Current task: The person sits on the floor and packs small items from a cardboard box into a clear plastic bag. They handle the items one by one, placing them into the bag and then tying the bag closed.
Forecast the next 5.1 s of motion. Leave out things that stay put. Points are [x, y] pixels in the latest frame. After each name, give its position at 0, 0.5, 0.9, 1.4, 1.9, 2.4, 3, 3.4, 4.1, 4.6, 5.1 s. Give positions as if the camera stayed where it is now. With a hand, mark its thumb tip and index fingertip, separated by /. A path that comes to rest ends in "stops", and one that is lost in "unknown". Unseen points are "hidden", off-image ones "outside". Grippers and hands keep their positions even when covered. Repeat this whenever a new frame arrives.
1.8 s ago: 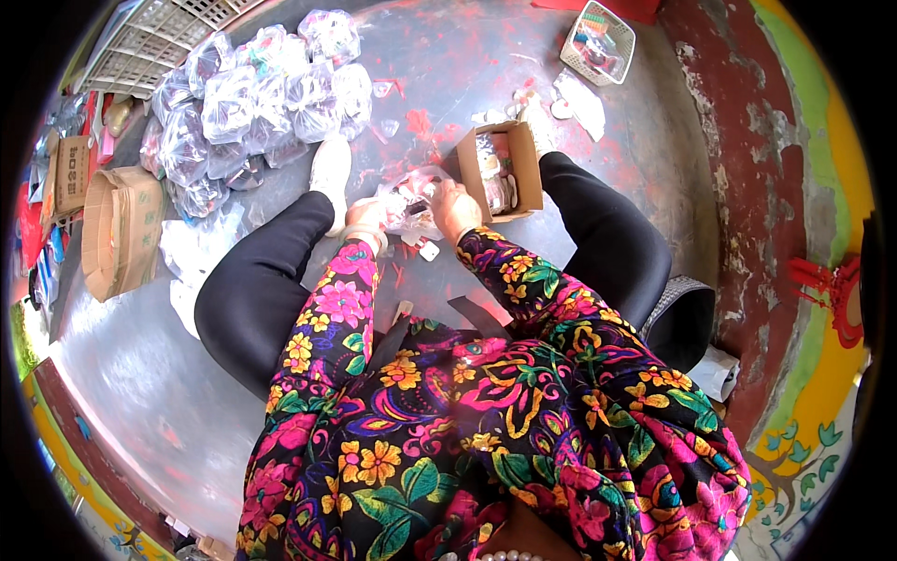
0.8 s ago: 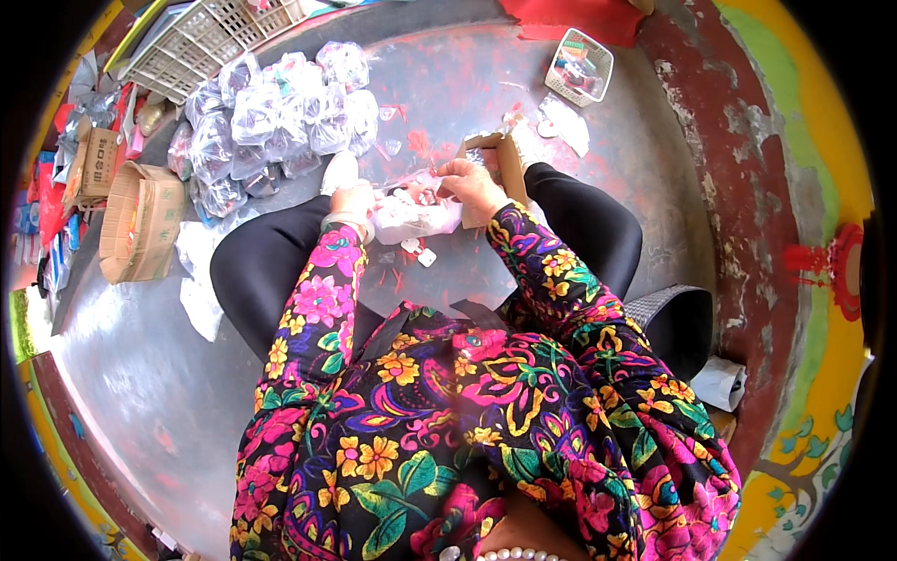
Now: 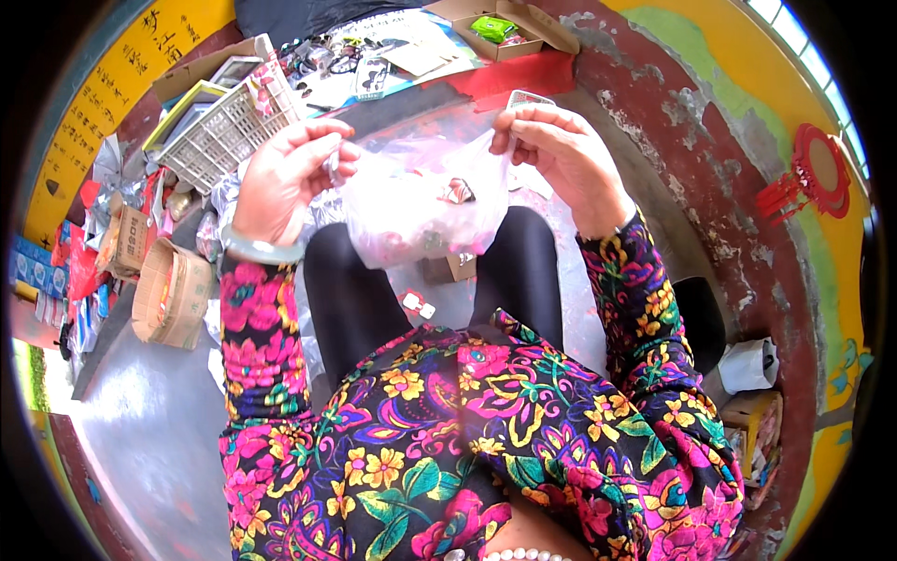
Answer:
clear plastic bag of small items: [423, 201] [423, 258] [433, 274] [446, 275] [439, 282] [442, 279] [448, 301] [450, 281] [435, 304] [430, 303] [427, 294]
left hand: [328, 138]/[345, 132] [347, 231]/[361, 227] [434, 269]/[440, 225] [433, 256]/[441, 256] [428, 269]/[434, 269] [418, 292]/[424, 284] [456, 250]/[460, 243] [452, 287]/[443, 223] [418, 276]/[425, 267] [418, 271]/[431, 252] [409, 262]/[414, 255]
right hand: [525, 125]/[503, 127] [495, 213]/[475, 218] [464, 255]/[434, 226] [473, 279]/[452, 227] [443, 280]/[442, 288] [447, 251]/[436, 259] [435, 283]/[437, 287] [441, 258]/[430, 274] [439, 281]/[427, 274] [439, 271]/[434, 256] [448, 268]/[443, 253]

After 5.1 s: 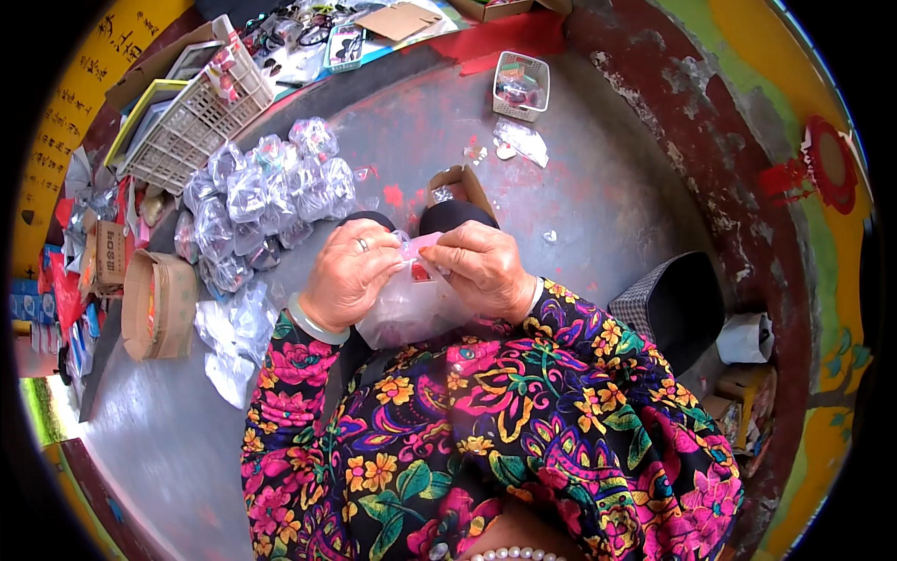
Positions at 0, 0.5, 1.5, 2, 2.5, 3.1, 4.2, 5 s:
left hand: [394, 264]/[399, 256] [371, 290]/[368, 288] [426, 288]/[422, 298] [426, 290]/[425, 288] [395, 267]/[406, 287] [399, 269]/[408, 272] [412, 309]/[417, 300] [413, 292]/[413, 279]
right hand: [438, 268]/[431, 253] [474, 273]/[465, 264] [445, 242]/[454, 259] [447, 248]/[436, 261] [417, 292]/[411, 286] [419, 290]/[413, 290] [431, 286]/[429, 286] [427, 280]/[423, 284]

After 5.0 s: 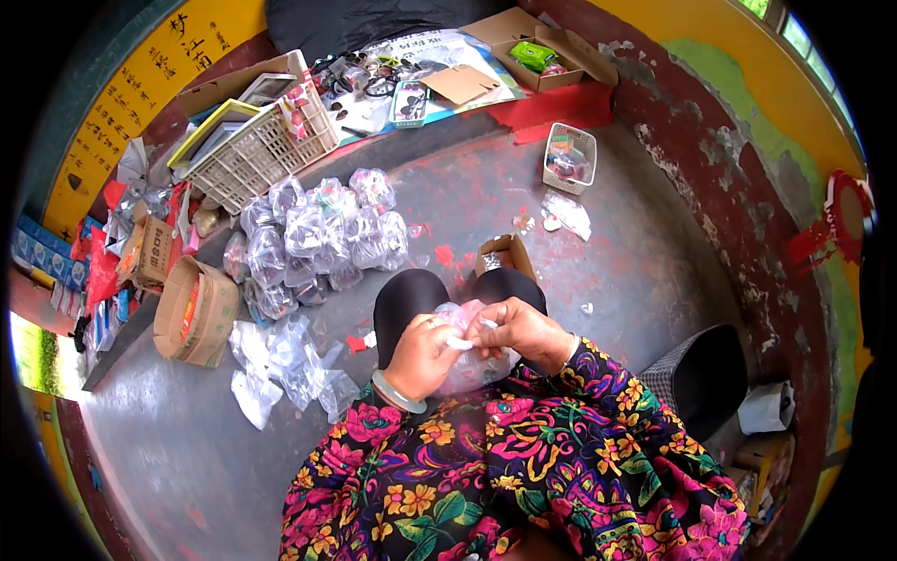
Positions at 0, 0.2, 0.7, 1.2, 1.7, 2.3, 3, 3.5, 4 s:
clear plastic bag of small items: [471, 351] [469, 354] [463, 357] [456, 356] [462, 349] [458, 346] [454, 304] [456, 298] [445, 213]
left hand: [462, 349]/[463, 337] [461, 349]/[461, 342] [455, 346]/[459, 340] [455, 338]/[462, 327] [453, 331]/[448, 327] [434, 330]/[426, 315] [427, 343]/[415, 305] [435, 324]/[444, 285] [428, 229]/[437, 217]
right hand: [477, 340]/[473, 343] [481, 348]/[473, 350] [469, 337]/[467, 328] [473, 336]/[473, 330] [475, 340]/[479, 336] [516, 330]/[523, 319] [510, 295]/[507, 265] [516, 276]/[505, 241] [536, 200]/[528, 181]

